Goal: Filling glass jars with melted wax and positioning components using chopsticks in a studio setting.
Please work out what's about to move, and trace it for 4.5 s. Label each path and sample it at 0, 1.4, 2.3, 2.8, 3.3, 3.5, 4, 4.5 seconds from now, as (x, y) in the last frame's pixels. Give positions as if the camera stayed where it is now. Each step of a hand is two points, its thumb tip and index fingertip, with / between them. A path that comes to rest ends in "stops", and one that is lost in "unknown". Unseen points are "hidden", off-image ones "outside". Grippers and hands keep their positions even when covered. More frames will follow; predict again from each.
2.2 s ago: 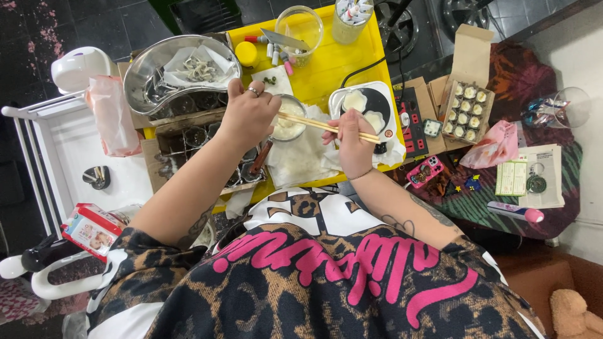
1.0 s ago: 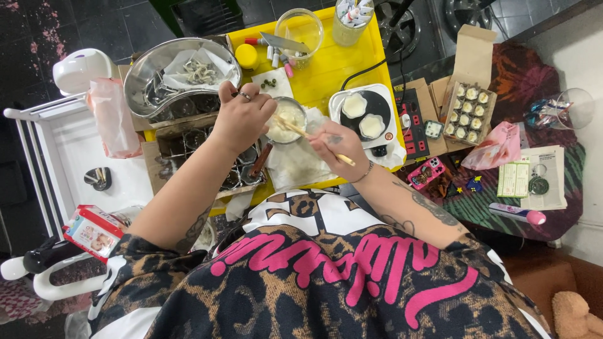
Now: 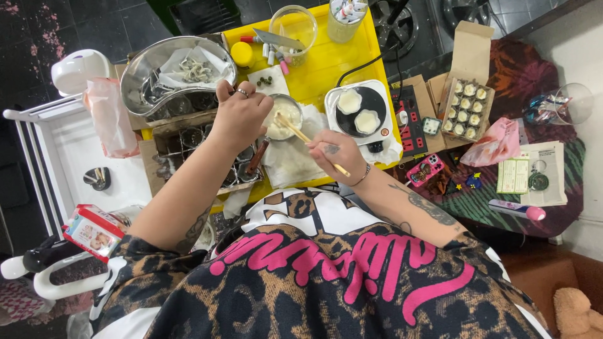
pair of wooden chopsticks: (314, 145) (311, 135) (318, 127) (314, 135) (302, 135) (308, 141) (321, 156) (335, 138)
small faceted glass jar: (269, 113) (273, 113) (252, 113) (249, 117) (245, 118) (245, 121) stops
left hand: (260, 130)/(263, 107) (261, 112)/(265, 110) (261, 125)/(249, 105) (258, 129)/(250, 112) (257, 131)/(239, 111) stops
right hand: (311, 151)/(319, 152) (302, 139)/(307, 141) (319, 134)/(315, 130) (313, 146)/(306, 137) (309, 157)/(292, 155) (315, 163)/(300, 162) (329, 181)/(319, 178) (350, 140)/(350, 134)

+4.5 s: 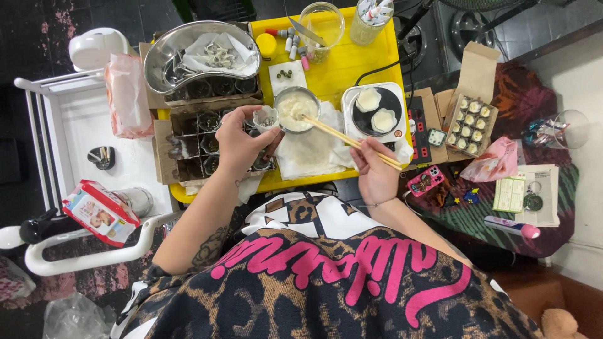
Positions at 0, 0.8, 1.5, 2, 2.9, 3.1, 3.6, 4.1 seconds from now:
pair of wooden chopsticks: (352, 142) (359, 152) (322, 161) (368, 162) (476, 168) (477, 170) (463, 167) (460, 170)
small faceted glass jar: (266, 119) (257, 118) (253, 122) (259, 121) (412, 87) (406, 91) (401, 99) (401, 101)
left hand: (276, 130)/(260, 111) (270, 130)/(256, 108) (267, 132)/(254, 111) (271, 135)/(260, 112) (381, 104)/(388, 76) (377, 107)/(383, 82) (372, 113)/(382, 90) (372, 113)/(384, 93)
right hand: (367, 146)/(368, 139) (373, 157)/(378, 153) (319, 187)/(315, 182) (371, 170)/(370, 172) (502, 185)/(511, 182) (502, 185)/(510, 183) (488, 181)/(495, 178) (484, 182)/(491, 179)

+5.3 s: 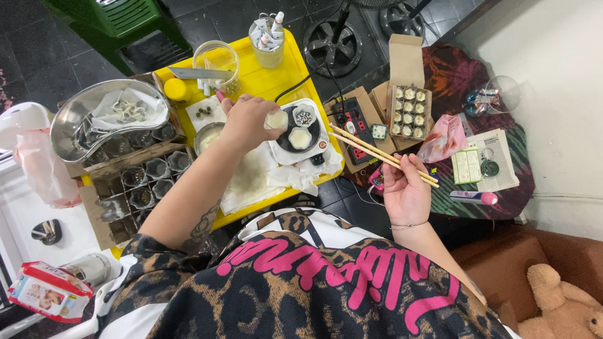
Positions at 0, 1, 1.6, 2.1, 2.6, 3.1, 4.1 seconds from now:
pair of wooden chopsticks: (383, 156) (302, 156) (279, 168) (271, 173) (266, 182) (272, 195) (278, 158)
small faceted glass jar: (276, 121) (253, 183) (253, 181) (256, 182) (257, 183) (260, 181) (232, 176)
left hand: (278, 135)/(275, 111) (266, 189)/(254, 168) (270, 189)/(256, 171) (272, 189)/(259, 174) (273, 192)/(255, 166) (277, 190)/(257, 169) (254, 181)/(234, 163)
right hand: (407, 161)/(411, 158) (301, 151)/(303, 146) (276, 167)/(277, 164) (267, 172)/(265, 169) (262, 183)/(257, 182) (268, 203)/(257, 201) (277, 144)/(285, 162)

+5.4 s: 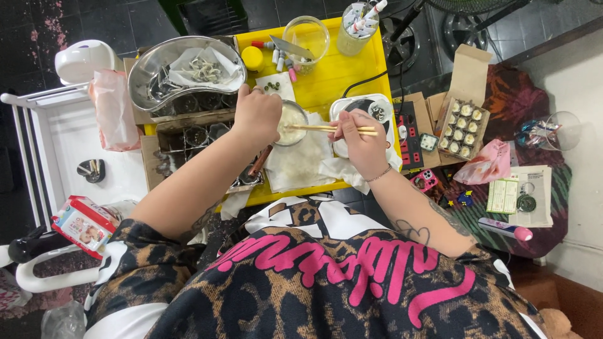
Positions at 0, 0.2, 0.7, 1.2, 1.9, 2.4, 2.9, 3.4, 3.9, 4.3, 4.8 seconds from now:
pair of wooden chopsticks: (331, 128) (336, 127) (340, 126) (327, 138) (336, 124) (331, 113) (333, 118) (326, 130) (327, 133) (332, 132) (328, 136)
left hand: (271, 138)/(270, 115) (267, 133)/(269, 112) (269, 118)/(270, 115) (276, 109)/(276, 106) (262, 110)/(267, 105) (265, 128)/(271, 105) (266, 127)/(269, 103) (266, 125)/(270, 100) (266, 128)/(270, 105) (263, 123)/(272, 99) (275, 105)/(274, 109)
right hand: (343, 115)/(336, 132) (348, 112)/(341, 131) (358, 108)/(350, 131) (336, 133)/(329, 142) (365, 112)/(354, 127) (368, 94)/(354, 112) (370, 99)/(357, 116) (351, 123)/(341, 141) (353, 127)/(346, 146) (360, 125)/(349, 142) (341, 136)/(335, 148)

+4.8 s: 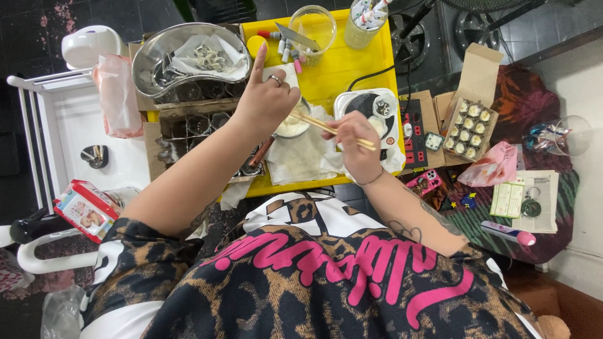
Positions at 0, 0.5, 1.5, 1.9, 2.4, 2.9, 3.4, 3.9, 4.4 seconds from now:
pair of wooden chopsticks: (332, 130) (334, 133) (320, 142) (328, 128) (332, 129) (333, 125) (368, 132) (345, 131) (340, 132)
small faceted glass jar: hidden hidden hidden (283, 111) (272, 117) (272, 116) (296, 112) (293, 123) (291, 122)
left hand: (280, 97)/(278, 100) (281, 97)/(280, 101) (281, 98)/(281, 99) (273, 119)/(277, 101) (278, 133)/(269, 105) (279, 131)/(266, 106) (302, 127)/(294, 101) (294, 137)/(291, 114) (290, 133)/(283, 114)
right hand: (344, 129)/(338, 142) (348, 130)/(338, 139) (325, 143)/(323, 145) (337, 127)/(332, 131) (348, 132)/(341, 142) (349, 123)/(341, 133) (406, 122)/(388, 140) (351, 120)/(346, 132) (355, 118)/(345, 136)

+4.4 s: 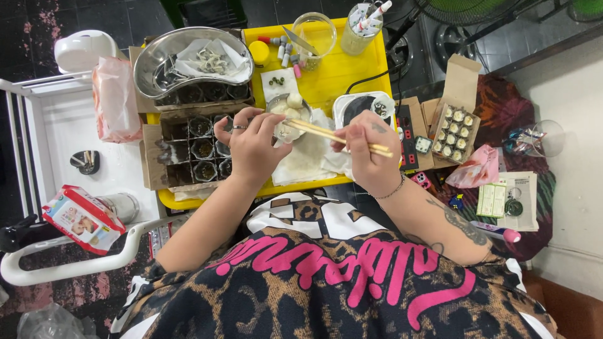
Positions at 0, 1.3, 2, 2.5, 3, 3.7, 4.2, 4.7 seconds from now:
pair of wooden chopsticks: (339, 137) (341, 154) (347, 145) (351, 143) (356, 139) (349, 132) (348, 127) (360, 143)
small faceted glass jar: (288, 128) (289, 139) (293, 139) (295, 137) (295, 135) (294, 142) stops
left hand: (287, 139)/(281, 120) (290, 148)/(284, 130) (293, 147)/(287, 130) (295, 146)/(287, 128) (296, 145)/(286, 127) (295, 151)/(287, 134) (299, 152)/(287, 134) (300, 149)/(286, 132)
right hand: (354, 125)/(344, 142) (344, 155)/(354, 162) (366, 131)/(355, 147) (374, 129)/(363, 148) (383, 122)/(365, 140) (360, 110)/(353, 133) (361, 103)/(354, 126) (379, 125)/(364, 143)

